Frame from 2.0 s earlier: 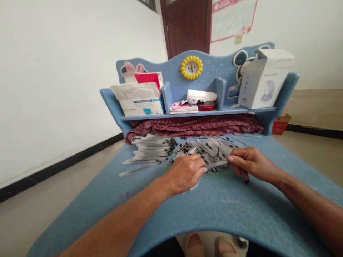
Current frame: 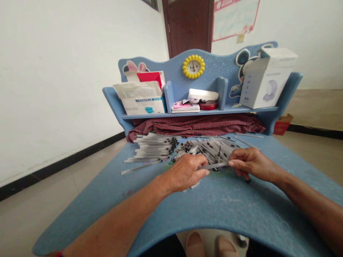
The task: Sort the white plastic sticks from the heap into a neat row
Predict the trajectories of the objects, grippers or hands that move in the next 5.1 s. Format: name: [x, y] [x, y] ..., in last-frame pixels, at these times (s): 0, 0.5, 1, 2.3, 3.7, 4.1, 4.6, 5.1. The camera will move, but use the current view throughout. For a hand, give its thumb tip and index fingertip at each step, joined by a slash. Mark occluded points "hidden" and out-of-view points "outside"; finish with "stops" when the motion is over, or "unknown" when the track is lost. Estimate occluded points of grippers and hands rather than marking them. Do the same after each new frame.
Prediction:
translucent white plastic pen barrel: [215, 166] [217, 165] [218, 166] [219, 171] [212, 162] [196, 151] [195, 150] [198, 153]
left hand: [207, 173]/[205, 172] [207, 168]/[201, 176] [207, 170]/[203, 176] [208, 172]/[201, 176] [201, 163]/[197, 170] [188, 153]/[185, 161] [187, 153]/[185, 159] [189, 155]/[187, 161]
right hand: [227, 164]/[234, 169] [227, 165]/[231, 166] [228, 168]/[232, 168] [230, 175]/[236, 175] [237, 163]/[241, 164] [242, 151]/[246, 153] [227, 156]/[231, 159] [227, 150]/[228, 153]

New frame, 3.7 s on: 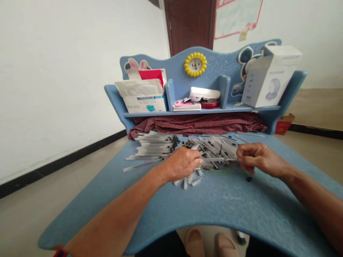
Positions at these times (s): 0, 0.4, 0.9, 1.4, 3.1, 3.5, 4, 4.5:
translucent white plastic pen barrel: [213, 160] [197, 150] [196, 148] [199, 151] [209, 156] [214, 161] [213, 210] [245, 162]
left hand: [202, 161]/[198, 168] [189, 151]/[186, 159] [188, 151]/[186, 158] [191, 153]/[188, 159] [196, 158]/[198, 160] [204, 163]/[204, 166] [188, 220]/[179, 230] [152, 196]/[149, 207]
right hand: [238, 162]/[242, 162] [243, 149]/[248, 151] [228, 154]/[232, 158] [228, 149]/[229, 152] [222, 156]/[224, 163] [224, 164]/[226, 168] [243, 220]/[256, 223] [253, 172]/[264, 181]

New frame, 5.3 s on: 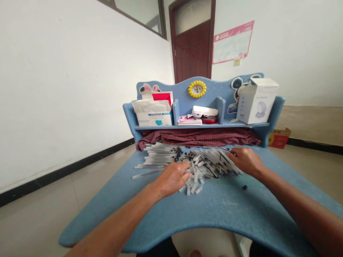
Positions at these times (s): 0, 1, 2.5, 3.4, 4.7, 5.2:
white plastic stick with black tip: [146, 173] [139, 169] [147, 170] stops
left hand: [190, 175]/[189, 177] [154, 176]/[156, 178] [209, 174]/[201, 181] [207, 175]/[201, 179] [208, 175]/[202, 178] [210, 178]/[202, 185]
right hand: [228, 153]/[232, 159] [230, 158]/[230, 162] [223, 170]/[226, 178] [220, 167]/[230, 180] [219, 166]/[226, 176] [223, 174]/[226, 172]

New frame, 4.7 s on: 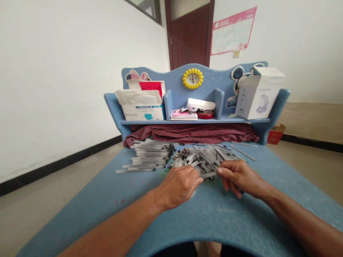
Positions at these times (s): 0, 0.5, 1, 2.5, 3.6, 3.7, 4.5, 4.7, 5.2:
translucent white plastic pen barrel: [208, 175] [212, 179] [211, 178] [189, 158] [189, 160] [190, 161] [193, 161] [193, 162] [194, 164]
small black plastic cap: [243, 191] [243, 191] [243, 191] [243, 191] [243, 191] [239, 191] [218, 189] stops
left hand: [202, 180]/[196, 182] [204, 183]/[195, 191] [203, 182]/[195, 190] [183, 161]/[176, 169] [184, 164]/[180, 170] [185, 165]/[180, 171] [187, 166]/[182, 172] stops
right hand: [216, 169]/[223, 180] [221, 179]/[223, 175] [218, 175]/[224, 180] [233, 152]/[235, 156] [219, 171]/[224, 178] [220, 171]/[225, 178] [220, 193]/[228, 200] [226, 176]/[235, 186] [218, 196]/[226, 197]

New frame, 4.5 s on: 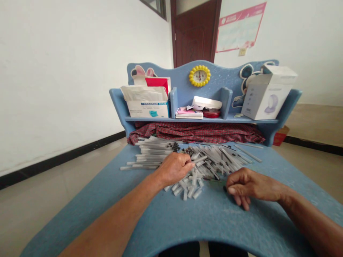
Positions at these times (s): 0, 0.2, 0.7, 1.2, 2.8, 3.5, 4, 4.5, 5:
translucent white plastic pen barrel: [199, 160] [199, 161] [200, 163] [214, 172] hidden [244, 200] [230, 172] [220, 153] hidden
left hand: [192, 164]/[187, 171] [193, 165]/[187, 171] [194, 166]/[189, 172] [203, 178]/[198, 182] [216, 217]/[207, 217] [194, 186]/[188, 186] [152, 165]/[152, 166] [153, 163]/[154, 163] [156, 161]/[156, 161]
right hand: [227, 193]/[235, 200] [234, 176]/[243, 186] [225, 196]/[233, 198] [221, 175]/[219, 171] unknown

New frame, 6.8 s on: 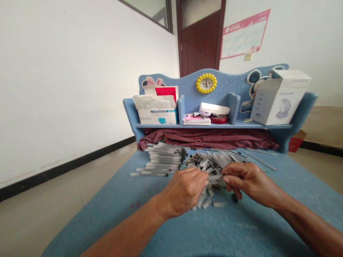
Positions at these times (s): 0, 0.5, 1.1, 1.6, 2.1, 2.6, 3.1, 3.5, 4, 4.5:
translucent white plastic pen barrel: [215, 178] [214, 177] [216, 180] [217, 185] [215, 184] [215, 184] [215, 184] [213, 175] [226, 203] [277, 188]
left hand: [208, 183]/[208, 184] [207, 183]/[208, 183] [208, 185]/[209, 187] [208, 190]/[209, 201] [207, 189]/[207, 201] [206, 188]/[208, 196] [210, 190]/[211, 193] [202, 181]/[199, 188] [213, 209]/[195, 215] [226, 238]/[213, 238]
right hand: [221, 178]/[225, 185] [219, 177]/[224, 182] [221, 181]/[226, 184] [222, 187]/[227, 188] [226, 176]/[231, 178] [227, 166]/[228, 172] [219, 185]/[223, 193] [226, 176]/[229, 183] [244, 215]/[263, 229] [302, 209]/[312, 225]

